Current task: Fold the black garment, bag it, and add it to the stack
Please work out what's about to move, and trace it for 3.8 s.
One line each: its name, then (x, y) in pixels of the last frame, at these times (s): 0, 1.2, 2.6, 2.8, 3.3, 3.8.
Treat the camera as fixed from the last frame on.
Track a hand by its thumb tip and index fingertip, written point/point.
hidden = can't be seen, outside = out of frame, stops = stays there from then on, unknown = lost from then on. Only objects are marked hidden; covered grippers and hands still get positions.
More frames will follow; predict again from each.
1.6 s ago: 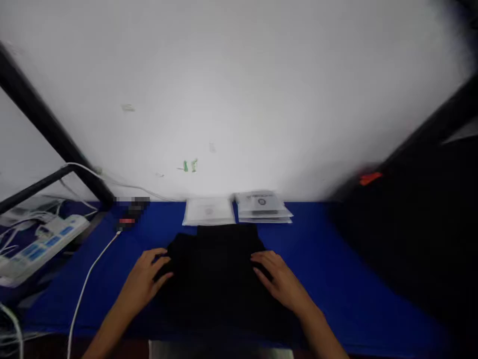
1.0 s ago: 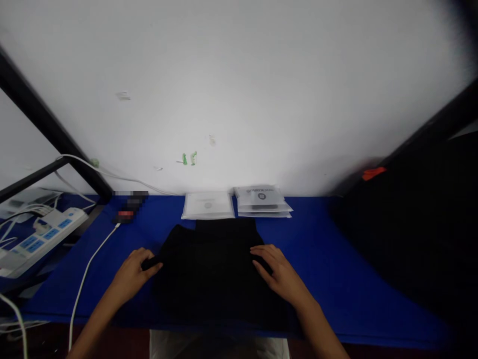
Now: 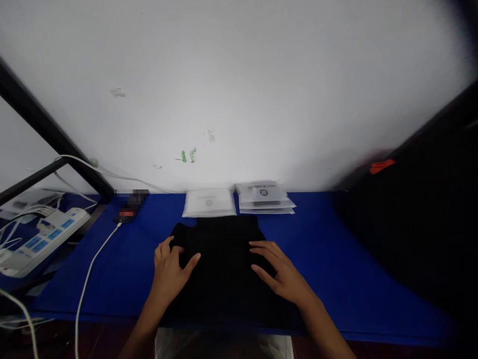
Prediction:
black sock-like garment: (219, 259) (248, 269) (229, 268) (225, 259) hidden hidden
frosted plastic bag with logo: (210, 202) (210, 202) (221, 249) (220, 245) (208, 246) (206, 256)
left hand: (195, 254)/(183, 253) (210, 221)/(212, 221) (208, 281)/(235, 266) (201, 273)/(213, 271) (186, 259)/(188, 267) (188, 274)/(191, 277)
right hand: (255, 265)/(250, 252) (263, 274)/(238, 258) (228, 265)/(217, 256) (228, 266)/(217, 244) (224, 249)/(216, 255) (229, 259)/(214, 243)

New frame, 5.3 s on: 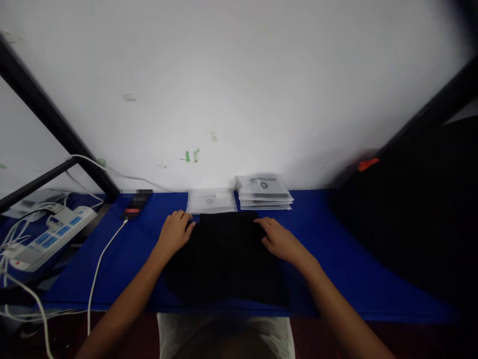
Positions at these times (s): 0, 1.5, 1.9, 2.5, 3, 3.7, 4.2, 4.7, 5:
black sock-like garment: (224, 229) (216, 253) (211, 251) (218, 252) (220, 246) (231, 258) (240, 263) stops
left hand: (194, 223)/(192, 220) (176, 249)/(176, 241) (163, 243)/(161, 232) (189, 242)/(186, 231) (193, 233)/(189, 231) (228, 261)/(232, 251) (197, 212)/(202, 213) (190, 214)/(202, 214) (195, 216)/(200, 214)
right hand: (267, 235)/(254, 221) (255, 253)/(251, 254) (254, 256)/(246, 250) (251, 260)/(243, 253) (254, 257)/(246, 251) (249, 265)/(228, 247) (260, 281)/(229, 251) stops

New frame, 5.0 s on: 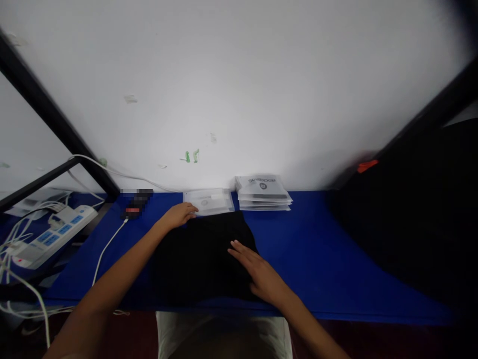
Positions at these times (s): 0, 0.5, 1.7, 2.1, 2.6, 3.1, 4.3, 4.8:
black sock-like garment: hidden hidden hidden hidden hidden (219, 259) (225, 247) (227, 248)
frosted plastic bag with logo: (207, 201) (209, 200) (225, 239) (230, 224) (223, 246) (261, 176) (267, 181) (267, 181)
left hand: (194, 216)/(198, 214) (190, 210)/(197, 209) (210, 258)/(222, 252) (213, 249)/(216, 254) (196, 253)/(199, 255) (188, 271)/(189, 247) (191, 234)/(192, 231) (198, 242)/(198, 241)

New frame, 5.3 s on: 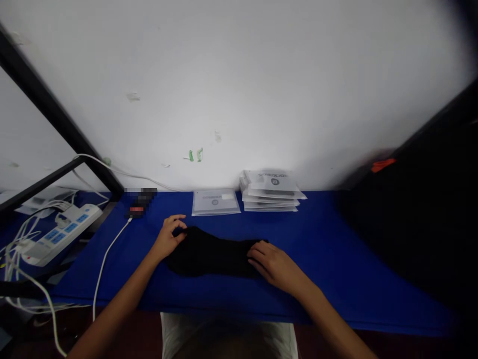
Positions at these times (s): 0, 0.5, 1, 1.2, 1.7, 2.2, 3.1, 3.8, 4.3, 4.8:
black sock-like garment: (218, 255) (218, 259) (210, 245) (223, 249) (216, 249) (230, 255) (239, 273) (239, 259) (237, 249) hidden
frosted plastic bag with logo: (216, 201) (216, 201) (216, 201) (216, 201) (216, 201) (216, 201) (214, 207) (228, 239) stops
left hand: (182, 233)/(184, 231) (178, 254)/(175, 245) (176, 222)/(169, 211) (205, 241)/(206, 232) (190, 241)/(181, 238) (226, 270)/(231, 252) (203, 223)/(214, 221) (217, 275)/(247, 248) (212, 255)/(221, 253) (211, 259)/(218, 258)
right hand: (253, 258)/(247, 257) (259, 259)/(253, 256) (244, 266)/(236, 252) (241, 265)/(233, 252) (241, 272)/(234, 251) (245, 273)/(238, 262) (269, 295)/(236, 266) (233, 260)/(226, 249) (238, 251)/(227, 235) (228, 254)/(221, 257)

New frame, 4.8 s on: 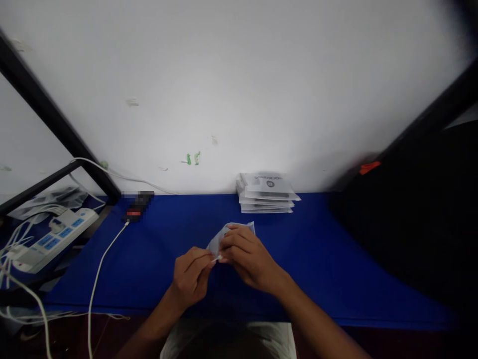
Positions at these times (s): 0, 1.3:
frosted plastic bag with logo: (229, 239) (266, 178)
left hand: (209, 260)/(217, 259) (216, 236)/(214, 220)
right hand: (226, 255)/(219, 258) (277, 197)/(272, 177)

